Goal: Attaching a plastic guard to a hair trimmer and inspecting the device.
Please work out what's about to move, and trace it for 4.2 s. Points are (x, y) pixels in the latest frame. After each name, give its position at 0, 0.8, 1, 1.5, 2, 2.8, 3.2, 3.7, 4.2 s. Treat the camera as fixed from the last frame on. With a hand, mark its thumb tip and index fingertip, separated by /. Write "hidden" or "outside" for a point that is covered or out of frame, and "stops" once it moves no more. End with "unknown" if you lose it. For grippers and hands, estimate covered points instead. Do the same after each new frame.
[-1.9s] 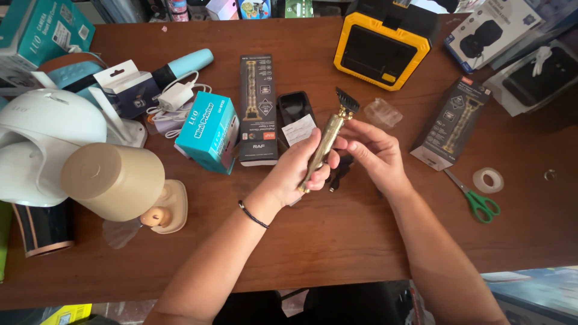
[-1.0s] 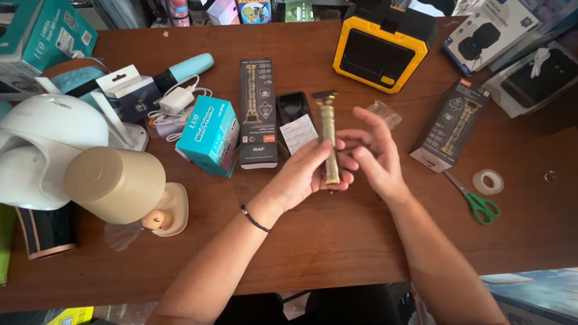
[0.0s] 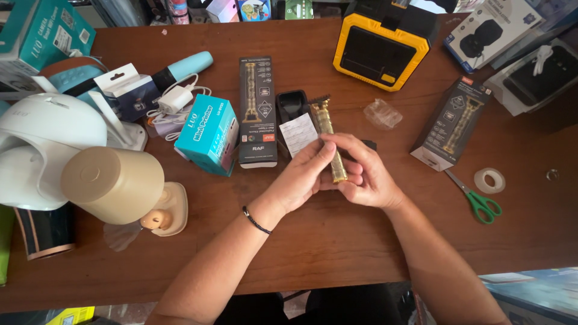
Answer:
gold hair trimmer: (330, 139) (337, 142) (338, 142) (337, 142) (337, 142) (326, 129) (350, 131) (351, 136) (341, 138)
black plastic comb guard: (319, 99) (331, 95) (331, 95) (330, 95) (330, 93) (330, 73) (380, 88) (360, 89) (337, 101)
left hand: (336, 142)/(346, 141) (348, 155)/(360, 151) (347, 154)/(359, 151) (347, 155)/(359, 153) (346, 155)/(358, 152) (339, 152)/(325, 138) (346, 164)/(332, 141) (356, 189)/(359, 151) (345, 172)/(353, 145)
right hand: (335, 187)/(326, 138) (339, 194)/(327, 146) (340, 193)/(328, 145) (340, 193)/(328, 145) (340, 193)/(328, 146) (319, 190)/(330, 132) (345, 148)/(344, 119) (363, 137)/(349, 113) (366, 157)/(338, 120)

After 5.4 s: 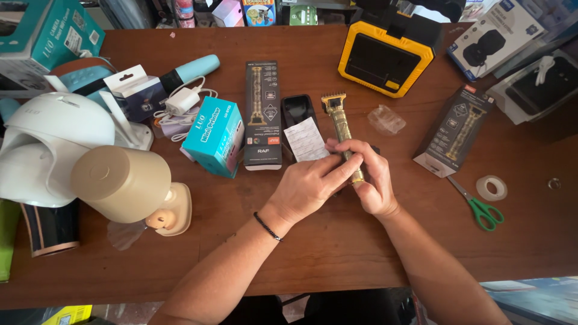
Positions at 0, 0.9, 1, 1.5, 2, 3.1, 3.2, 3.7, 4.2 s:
gold hair trimmer: (345, 139) (346, 138) (346, 138) (361, 133) (350, 136) (330, 143) stops
black plastic comb guard: (333, 96) (337, 92) (337, 92) (375, 82) (377, 107) (357, 117) stops
left hand: (350, 177)/(360, 158) (349, 174)/(361, 158) (346, 171)/(361, 156) (343, 171)/(363, 157) (338, 162)/(337, 144) (330, 156)/(329, 133) (329, 156)/(329, 135) stops
right hand: (354, 184)/(336, 146) (351, 183)/(336, 141) (350, 184)/(336, 136) (364, 146)/(363, 120) (379, 134)/(376, 117) (365, 127)/(357, 109) (361, 125)/(357, 111) (373, 119)/(364, 118) (373, 120)/(365, 121)

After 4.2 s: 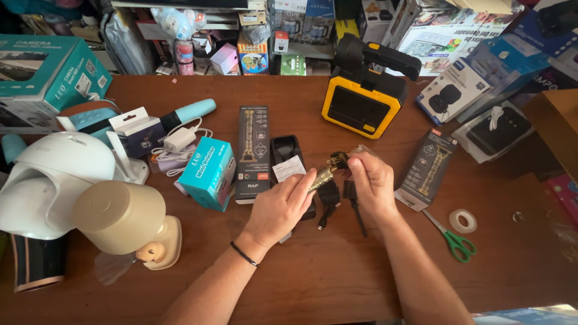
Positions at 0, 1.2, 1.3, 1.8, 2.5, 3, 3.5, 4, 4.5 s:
gold hair trimmer: (318, 181) (324, 186) (323, 186) (323, 187) (315, 179) (314, 178) (310, 175) (301, 169) (300, 169)
black plastic comb guard: (341, 158) (347, 162) (346, 161) (344, 161) (346, 176) (348, 188) (348, 188) hidden hidden
left hand: (311, 191)/(315, 172) (312, 194)/(321, 175) (313, 193)/(321, 175) (316, 197)/(320, 177) (311, 190)/(311, 170) (311, 188)/(311, 168) (310, 186)/(309, 165) (304, 181)/(300, 159) (304, 180)/(300, 159)
right hand: (353, 158)/(347, 159) (360, 151)/(340, 157) (359, 153)/(341, 159) (353, 151)/(339, 155) (334, 177)/(340, 175) (339, 173)/(339, 154) (345, 158)/(351, 158) (328, 186)/(329, 173) (329, 183)/(329, 177)

